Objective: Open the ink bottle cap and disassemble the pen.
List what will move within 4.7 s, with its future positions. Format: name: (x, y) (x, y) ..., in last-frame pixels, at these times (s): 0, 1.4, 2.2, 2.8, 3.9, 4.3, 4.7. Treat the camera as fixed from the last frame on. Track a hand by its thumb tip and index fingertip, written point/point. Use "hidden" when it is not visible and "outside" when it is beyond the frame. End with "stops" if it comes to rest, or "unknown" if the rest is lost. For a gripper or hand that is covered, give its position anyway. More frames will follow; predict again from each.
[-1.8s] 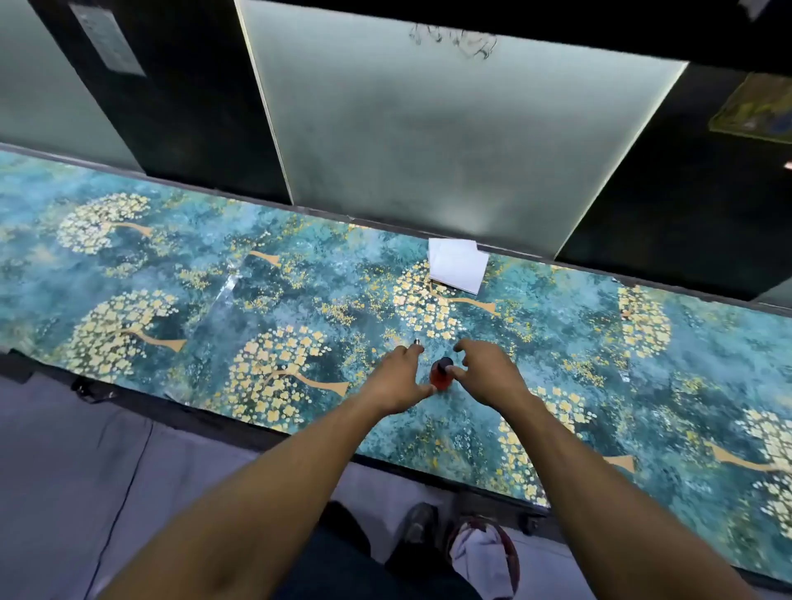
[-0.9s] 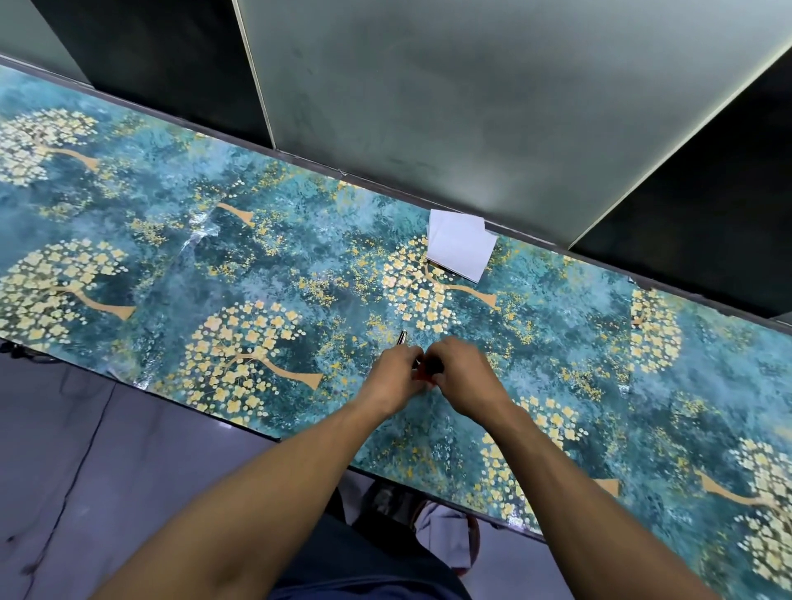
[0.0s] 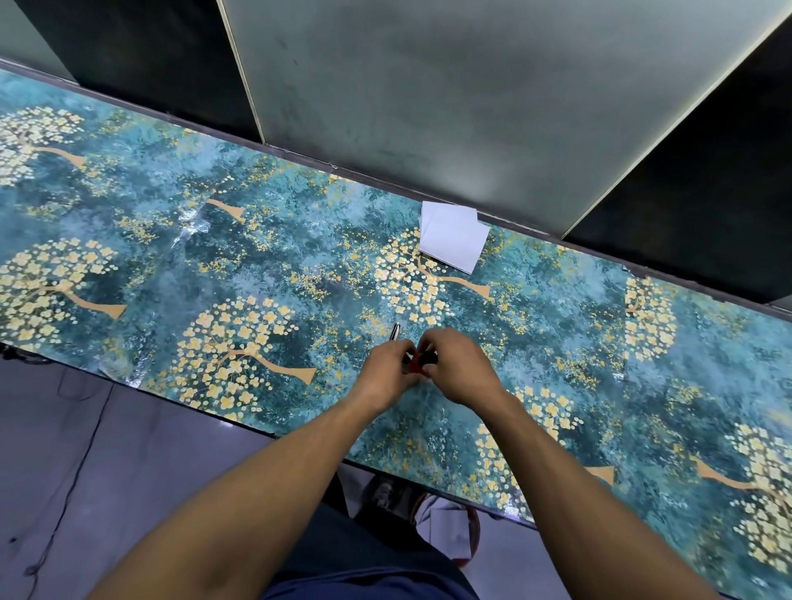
black ink bottle cap: (427, 356) (448, 351) (447, 371) stops
black pen cap with clip: (395, 332) (395, 332) (395, 332) (401, 308) (398, 322) (399, 335) (399, 335)
black pen nib section: hidden hidden hidden hidden (367, 333) (370, 331) (396, 321)
black pen barrel: hidden hidden (386, 358) (390, 331) (357, 364) (359, 362) (388, 349)
left hand: (421, 377)/(417, 361) (425, 382)/(418, 359) (386, 370)/(375, 365) (390, 340)/(386, 340) (360, 362)/(358, 364) (364, 359)/(362, 359) (395, 343)/(389, 342)
right hand: (421, 366)/(423, 352) (447, 362)/(445, 346) (473, 362)/(463, 333) (389, 298)/(405, 306) (390, 326)/(399, 309) (396, 316)/(397, 311) (390, 304)/(405, 312)

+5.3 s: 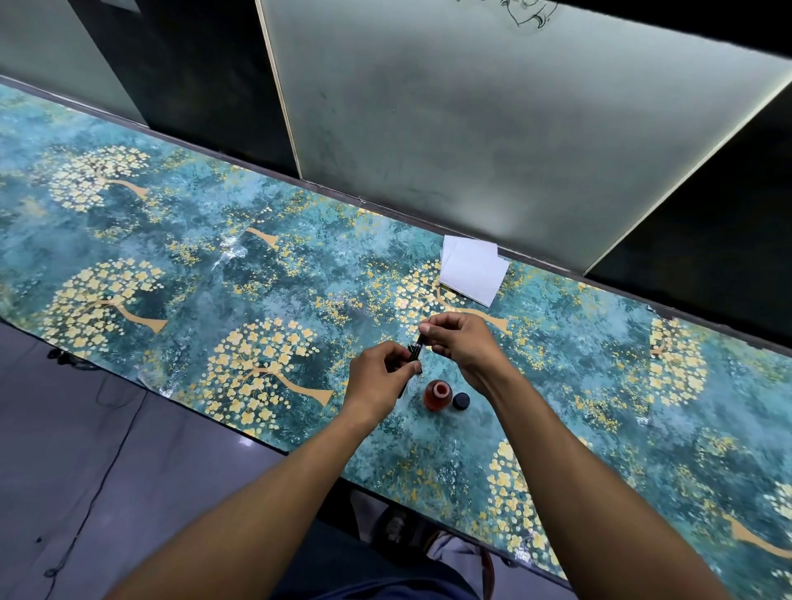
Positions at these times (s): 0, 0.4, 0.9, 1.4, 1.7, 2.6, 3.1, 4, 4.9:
black pen nib section: (420, 340) (419, 341) (415, 332) (412, 329) (399, 351) (401, 359) stops
black pen barrel: (408, 367) (410, 371) (404, 367) (389, 374) (365, 385) (386, 367) (413, 348) (426, 343) (427, 353)
left hand: (418, 363)/(410, 363) (420, 363)/(416, 363) (411, 361)/(406, 360) (390, 367)/(384, 366) (373, 376)/(366, 374) (391, 356)/(386, 353) (401, 342)/(402, 344) (410, 348)/(413, 347) (382, 345)/(374, 339)
right hand: (420, 329)/(422, 329) (413, 333)/(415, 327) (422, 331)/(418, 316) (403, 323)/(411, 314) (396, 343)/(402, 342) (392, 340)/(395, 347) (416, 352)/(416, 346) (423, 340)/(430, 339) (431, 357)/(433, 357)

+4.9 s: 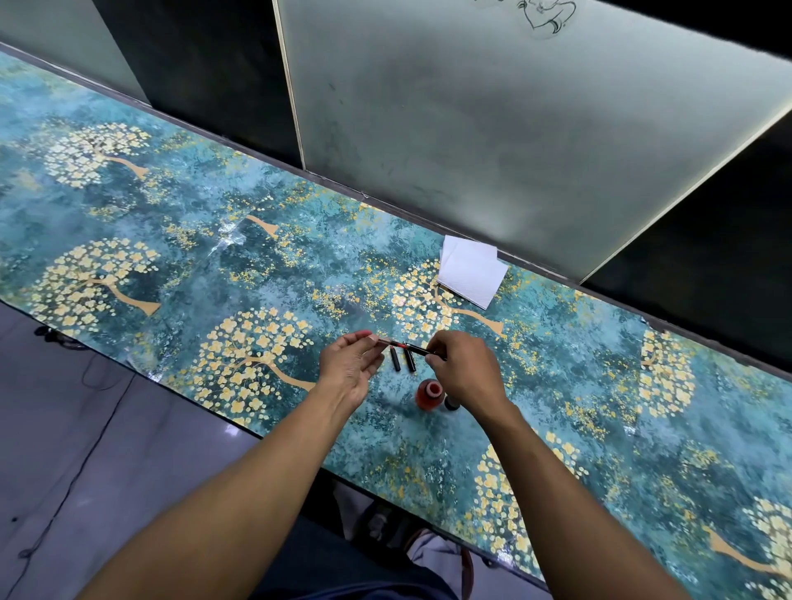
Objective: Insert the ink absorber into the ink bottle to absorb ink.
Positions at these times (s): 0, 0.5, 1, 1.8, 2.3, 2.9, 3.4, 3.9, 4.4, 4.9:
black pen barrel: (423, 351) (400, 335) (381, 360) stops
ink absorber with red end: (392, 343) (367, 353) (354, 371) (430, 378) (451, 398) (445, 390) stops
left hand: (379, 341)/(371, 334) (356, 346)/(346, 339) (359, 354)/(350, 344) (433, 368)/(431, 371) (454, 397)/(453, 403) (448, 387)/(450, 394) stops
right hand: (427, 356)/(429, 356) (408, 344)/(408, 344) (378, 352)/(395, 355) (434, 380)/(437, 387) (461, 404)/(461, 402) (452, 387)/(457, 392) (449, 388)/(454, 393) (451, 380)/(456, 391) (451, 386)/(455, 390) (450, 390)/(453, 390)

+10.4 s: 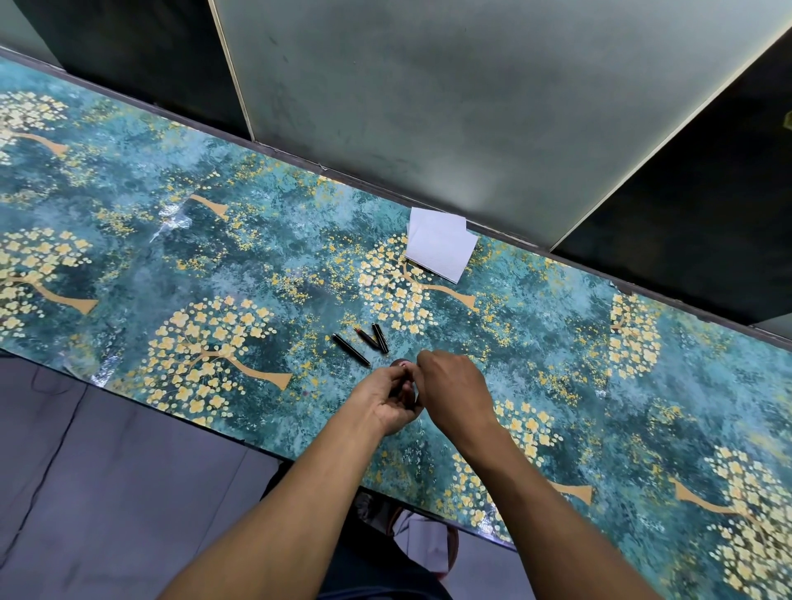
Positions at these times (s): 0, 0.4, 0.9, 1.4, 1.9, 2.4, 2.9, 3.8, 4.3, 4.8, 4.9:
right hand: (413, 360)/(425, 369) (415, 368)/(420, 371) (416, 371)/(417, 371) (415, 375)/(415, 372) (412, 372)/(415, 371) (411, 369)/(415, 368) (415, 367)/(422, 372) (416, 372)/(417, 367) (422, 367)/(423, 366) (415, 363)/(429, 384) (415, 365)/(432, 390)

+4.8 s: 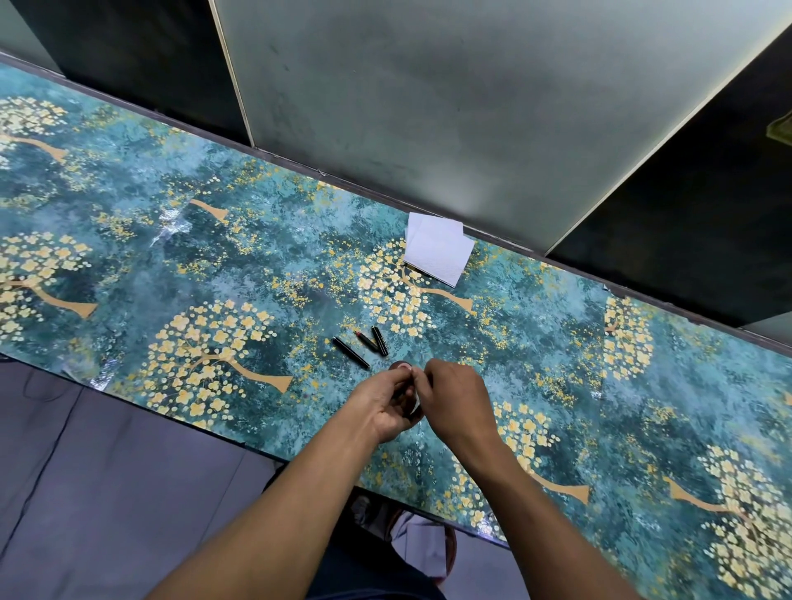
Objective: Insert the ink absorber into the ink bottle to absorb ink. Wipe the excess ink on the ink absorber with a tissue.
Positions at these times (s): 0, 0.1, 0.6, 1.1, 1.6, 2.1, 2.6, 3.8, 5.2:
ink absorber with red end: (411, 376) (412, 377) (406, 397) (386, 366) (378, 331) (375, 327) (384, 327) (406, 294) (419, 343)
white tissue sheet: (439, 252) (439, 252) (439, 252) (439, 252) (437, 249) (438, 249) (441, 248) (415, 270) (433, 318)
left hand: (417, 373)/(416, 382) (418, 378)/(416, 384) (413, 402)/(401, 405) (386, 377)/(384, 383) (376, 342)/(379, 349) (375, 337)/(376, 346) (381, 336)/(382, 346) (405, 302)/(411, 307) (416, 354)/(423, 347)
right hand: (415, 365)/(429, 385) (415, 367)/(432, 391) (426, 365)/(437, 396) (429, 319)/(440, 351) (451, 269)/(461, 271) (452, 265)/(467, 264) (475, 262)/(472, 260) (435, 280)/(422, 292) (441, 326)/(430, 329)

